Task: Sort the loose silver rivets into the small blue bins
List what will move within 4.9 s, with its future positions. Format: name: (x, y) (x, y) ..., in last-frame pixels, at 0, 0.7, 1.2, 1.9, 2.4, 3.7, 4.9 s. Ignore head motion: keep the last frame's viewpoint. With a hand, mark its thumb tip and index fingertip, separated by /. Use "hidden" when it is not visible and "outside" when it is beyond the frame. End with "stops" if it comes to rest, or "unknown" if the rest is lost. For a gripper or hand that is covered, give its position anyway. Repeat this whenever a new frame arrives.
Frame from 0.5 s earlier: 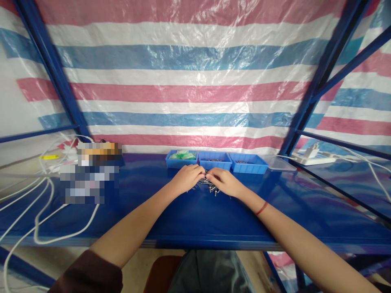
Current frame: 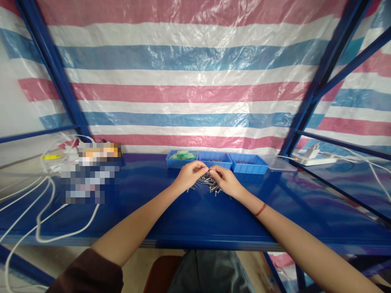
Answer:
silver rivet: (208, 169) (210, 171) (244, 154) hidden hidden hidden hidden
silver rivet: hidden hidden hidden (210, 174) (208, 168) (250, 152) hidden
left hand: (208, 169)/(207, 169) (208, 172)/(209, 172) (209, 183)/(211, 181) (208, 175)/(209, 177) (206, 168)/(207, 169) (215, 187)/(209, 189) (212, 177)/(211, 178)
right hand: (209, 171)/(208, 175) (214, 167)/(218, 176) (243, 154)/(245, 155) (214, 180)/(210, 178) (211, 172)/(210, 174) (251, 150)/(250, 156) (212, 172)/(212, 174)

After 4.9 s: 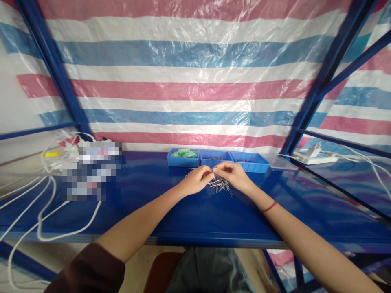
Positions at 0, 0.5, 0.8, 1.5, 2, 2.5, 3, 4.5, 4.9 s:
silver rivet: (213, 170) (211, 169) (221, 156) hidden hidden hidden hidden hidden hidden
left hand: (213, 175)/(212, 176) (210, 170)/(209, 170) (212, 174)/(212, 166) (210, 178)/(208, 180) (212, 173)/(213, 173) (212, 171)/(213, 171) (210, 171)/(211, 171) (210, 168)/(209, 169) (211, 170)/(210, 174)
right hand: (214, 171)/(213, 172) (215, 170)/(213, 172) (226, 158)/(225, 164) (220, 170)/(219, 173) (214, 175)/(211, 176) (214, 174)/(211, 175) (216, 167)/(216, 171) (212, 173)/(211, 171) (214, 168)/(213, 169)

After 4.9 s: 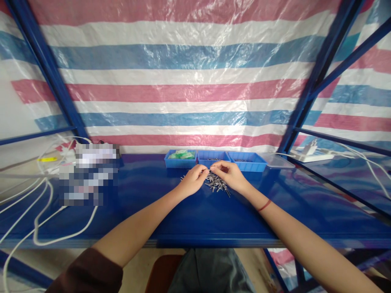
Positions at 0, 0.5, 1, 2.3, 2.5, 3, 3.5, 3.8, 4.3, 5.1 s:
silver rivet: (209, 168) (209, 168) (225, 155) hidden hidden hidden hidden hidden hidden hidden
silver rivet: hidden hidden hidden (209, 171) (209, 171) (208, 170) (239, 156) hidden hidden hidden
silver rivet: hidden hidden hidden hidden hidden hidden hidden hidden (207, 169) (214, 159)
left hand: (208, 170)/(208, 174) (209, 172)/(209, 172) (210, 175)/(210, 170) (209, 174)/(210, 178) (209, 175)/(210, 180) (208, 172)/(208, 173) (216, 188)/(218, 183) (212, 188)/(213, 188) (209, 177)/(208, 168) (210, 177)/(209, 169)
right hand: (211, 169)/(211, 170) (211, 170)/(210, 169) (225, 157)/(226, 162) (210, 174)/(209, 174) (210, 174)/(210, 175) (211, 171)/(212, 173) (237, 153)/(235, 157) (222, 159)/(221, 165) (210, 173)/(208, 173) (218, 162)/(218, 166)

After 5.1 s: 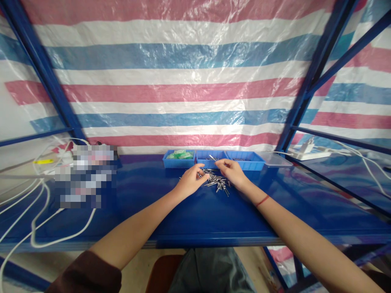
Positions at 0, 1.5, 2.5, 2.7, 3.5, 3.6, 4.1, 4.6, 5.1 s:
silver rivet: hidden (209, 167) (209, 168) (233, 153) hidden hidden hidden hidden hidden
left hand: (208, 176)/(207, 169) (208, 171)/(206, 170) (207, 171)/(207, 168) (210, 178)/(211, 176) (205, 176)/(204, 179) (205, 173)/(205, 176) (206, 169)/(206, 170) (207, 171)/(207, 169) (210, 184)/(209, 184)
right hand: (216, 162)/(216, 166) (211, 167)/(210, 172) (212, 166)/(215, 172) (228, 153)/(228, 159) (214, 171)/(213, 173) (211, 175)/(209, 177) (210, 171)/(206, 173) (213, 166)/(214, 170) (238, 153)/(240, 152)

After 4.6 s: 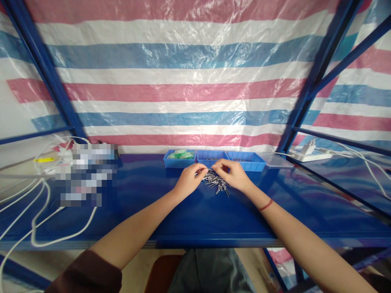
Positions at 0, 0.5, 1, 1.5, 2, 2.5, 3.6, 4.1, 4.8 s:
silver rivet: hidden hidden hidden hidden hidden hidden (210, 173) (209, 170) (212, 160)
left hand: (207, 171)/(208, 170) (211, 185)/(209, 184) (207, 176)/(205, 179) (207, 171)/(206, 168) (206, 168)/(207, 169) (207, 172)/(208, 170) stops
right hand: (214, 166)/(215, 170) (239, 154)/(241, 152) (211, 180)/(209, 183) (210, 172)/(209, 179) (209, 172)/(207, 176) (215, 163)/(218, 173) (209, 178)/(207, 181) (209, 175)/(207, 177) (218, 161)/(218, 166)

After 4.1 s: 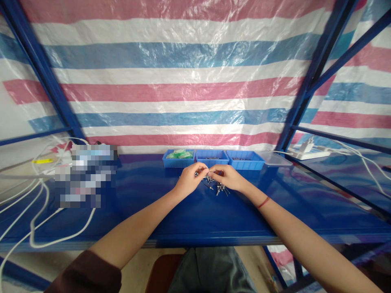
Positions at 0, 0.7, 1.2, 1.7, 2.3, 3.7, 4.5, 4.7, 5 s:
silver rivet: (208, 169) (211, 159) hidden hidden hidden hidden hidden hidden hidden
left hand: (207, 170)/(208, 171) (206, 171)/(207, 171) (209, 184)/(208, 186) (207, 172)/(208, 170) (205, 167)/(206, 167) (212, 186)/(214, 187) (207, 173)/(209, 168) (209, 173)/(209, 171) (209, 174)/(211, 175)
right hand: (208, 174)/(207, 176) (217, 160)/(217, 165) (241, 155)/(241, 153) (209, 172)/(208, 177) (209, 170)/(206, 170) (230, 156)/(229, 155) (209, 172)/(207, 174) stops

